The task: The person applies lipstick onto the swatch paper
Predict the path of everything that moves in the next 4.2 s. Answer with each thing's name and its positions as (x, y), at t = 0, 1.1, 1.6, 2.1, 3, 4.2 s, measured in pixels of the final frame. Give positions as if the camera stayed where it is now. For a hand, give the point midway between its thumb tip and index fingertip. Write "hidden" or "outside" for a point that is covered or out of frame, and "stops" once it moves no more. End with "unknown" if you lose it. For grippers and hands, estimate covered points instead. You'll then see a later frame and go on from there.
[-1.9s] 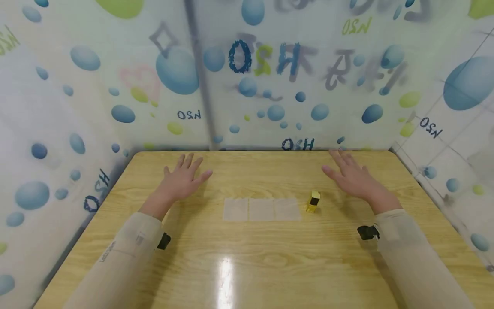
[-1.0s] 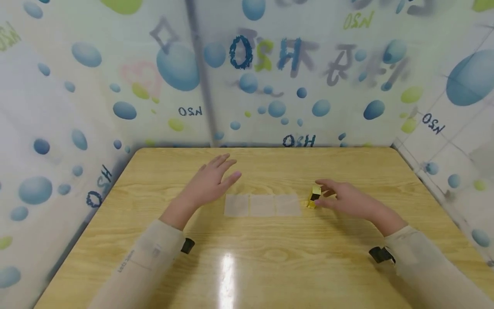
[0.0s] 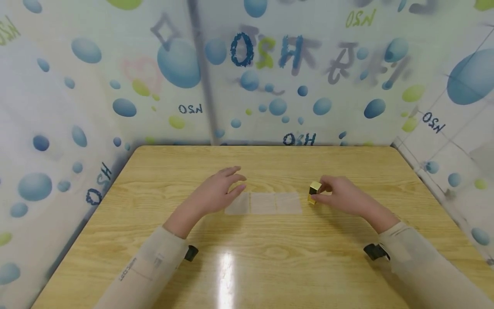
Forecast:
gold lipstick tube: (312, 198) (298, 187) (295, 192) (293, 190) (292, 200) (290, 201)
black and gold lipstick cap: (314, 188) (288, 179) (282, 187) (276, 189) (273, 199) (270, 199)
left hand: (241, 184) (270, 183) (274, 185) (272, 187) (275, 203) (272, 203)
right hand: (313, 197) (289, 190) (283, 197) (281, 194) (275, 206) (273, 206)

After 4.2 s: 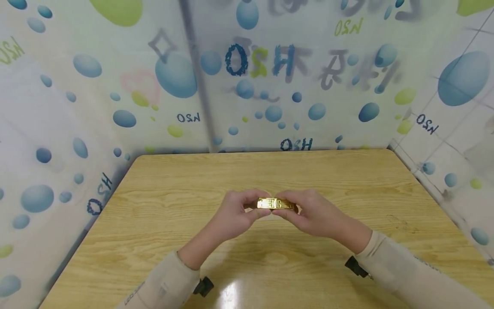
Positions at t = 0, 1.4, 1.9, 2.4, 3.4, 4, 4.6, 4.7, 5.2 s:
black and gold lipstick cap: (266, 203) (265, 205) (265, 206) (258, 203) (227, 192) (201, 197) (194, 204) stops
left hand: (268, 207) (268, 210) (267, 211) (259, 206) (228, 195) (204, 201) (195, 211) stops

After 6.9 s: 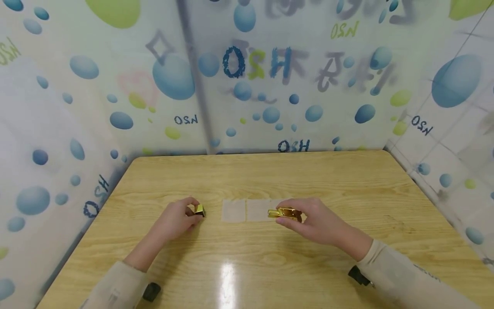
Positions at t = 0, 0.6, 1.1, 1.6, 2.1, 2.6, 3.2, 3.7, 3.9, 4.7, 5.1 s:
gold lipstick tube: (286, 213) (289, 210) (285, 207) (269, 211) (265, 216) (264, 216) (263, 213) (265, 218) (265, 219) (266, 216) (264, 219)
left hand: (197, 213) (197, 209) (234, 207) (259, 211) (265, 211) (264, 211) (264, 210) (265, 213) (265, 215) stops
right hand: (272, 217) (276, 215) (271, 211) (264, 212) (259, 215) (257, 211) (257, 213) (258, 219) (260, 221) (255, 218) (258, 222)

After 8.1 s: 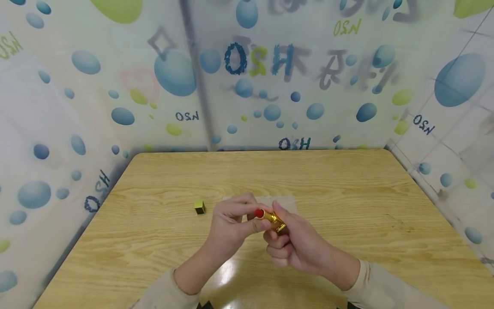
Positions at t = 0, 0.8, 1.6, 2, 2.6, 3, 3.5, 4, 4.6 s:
gold lipstick tube: (272, 220) (268, 213) (271, 216) (271, 214) (293, 187) (297, 185) (295, 193) (295, 198) (293, 203)
left hand: (268, 217) (264, 210) (267, 212) (266, 207) (262, 205) (263, 204) (268, 206) (272, 206) (272, 205)
right hand: (268, 218) (268, 216) (265, 213) (265, 213) (286, 192) (292, 189) (289, 195) (288, 201) (285, 208)

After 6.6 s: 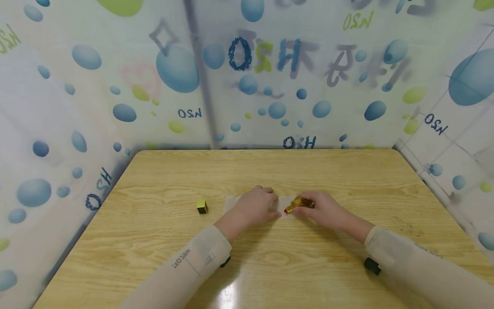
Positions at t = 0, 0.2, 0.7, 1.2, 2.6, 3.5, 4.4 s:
gold lipstick tube: (298, 203) (298, 203) (298, 199) (297, 194) (296, 193) (298, 205) (303, 192)
right hand: (289, 207) (289, 206) (288, 203) (288, 199) (288, 198) (290, 211) (295, 198)

